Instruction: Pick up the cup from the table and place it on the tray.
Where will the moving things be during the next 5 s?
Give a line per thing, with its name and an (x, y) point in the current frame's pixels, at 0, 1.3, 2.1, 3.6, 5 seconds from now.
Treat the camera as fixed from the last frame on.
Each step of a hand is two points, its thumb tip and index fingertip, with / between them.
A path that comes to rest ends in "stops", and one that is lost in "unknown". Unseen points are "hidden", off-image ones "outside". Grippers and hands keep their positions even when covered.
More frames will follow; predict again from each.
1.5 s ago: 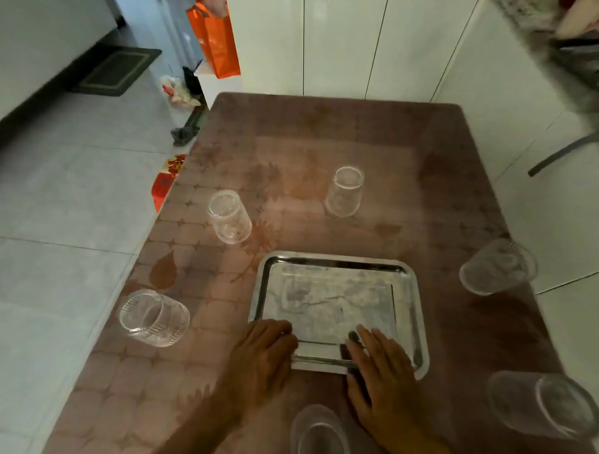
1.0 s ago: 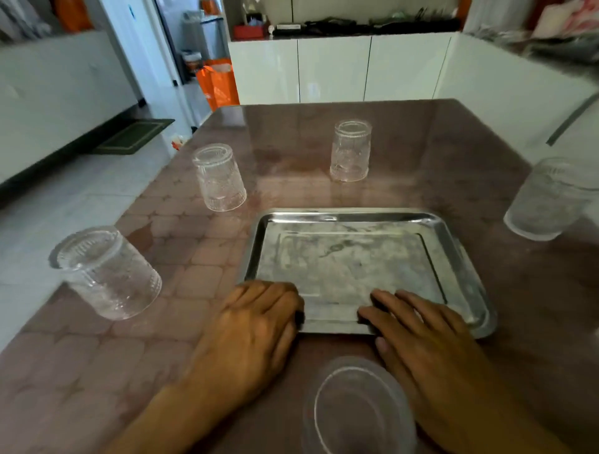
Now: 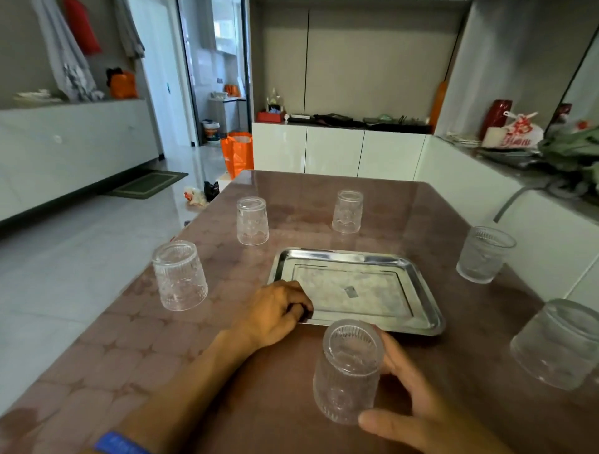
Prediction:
clear ribbed glass cup: (348, 372) (301, 253) stops
clear ribbed glass cup: (180, 275) (180, 275) (183, 274) (341, 253) (341, 249)
left hand: (298, 309)/(311, 314) (297, 303)/(311, 300) (210, 292)/(181, 264) (272, 275)/(274, 279) (286, 293)/(287, 287)
right hand: (349, 422)/(352, 324) (282, 266)/(308, 242) (336, 311)/(345, 277) (327, 256)/(351, 234) (509, 331)/(565, 307)

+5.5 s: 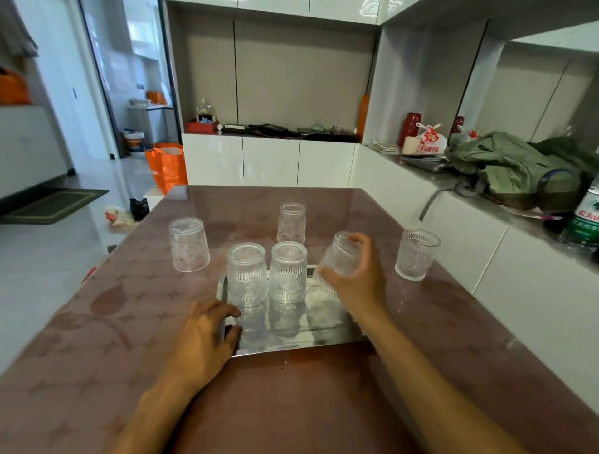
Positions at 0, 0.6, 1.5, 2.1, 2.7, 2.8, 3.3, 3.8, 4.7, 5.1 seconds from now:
clear ribbed glass cup: (339, 262) (327, 269) (327, 263) stops
clear ribbed glass cup: (416, 254) (416, 254) (402, 236) (263, 292) (246, 307) stops
clear ribbed glass cup: (189, 244) (189, 244) (189, 244) (189, 244) (189, 244) (189, 244) (190, 241) (296, 249) (294, 304) (295, 304)
left hand: (238, 331)/(239, 319) (233, 329)/(239, 321) (217, 298)/(219, 287) (212, 312)/(223, 295) (205, 301)/(206, 283) (192, 282)/(184, 266) (212, 238)/(183, 225) (318, 277)/(294, 220) (207, 290)/(213, 284) (213, 284)/(216, 279)
right hand: (319, 269)/(344, 238) (314, 287)/(329, 242) (386, 247)/(407, 228) (235, 301)/(253, 272) (278, 323)/(287, 289) (300, 325)/(311, 289) (304, 326)/(308, 292) (291, 284)/(322, 220) (282, 306)/(293, 274) (306, 212)/(315, 193)

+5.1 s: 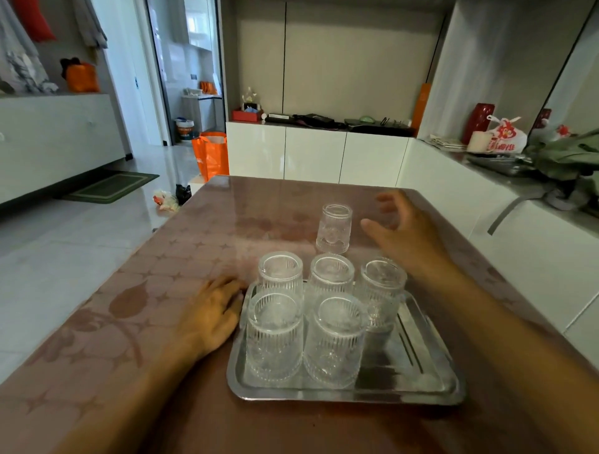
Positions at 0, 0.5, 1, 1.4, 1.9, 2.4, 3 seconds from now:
clear ribbed glass cup: (334, 228) (337, 230) (446, 253) (402, 339) (393, 335) stops
left hand: (240, 295)/(245, 288) (241, 290)/(250, 285) (219, 305)/(230, 302) (247, 351)/(251, 336) (249, 377)/(245, 318) (265, 380)/(267, 276) (268, 417)/(258, 334)
right hand: (358, 220)/(370, 197) (323, 219)/(331, 201) (451, 243)/(478, 214) (388, 344)/(409, 313) (419, 377)/(422, 283) (404, 388)/(395, 277) (443, 354)/(436, 360)

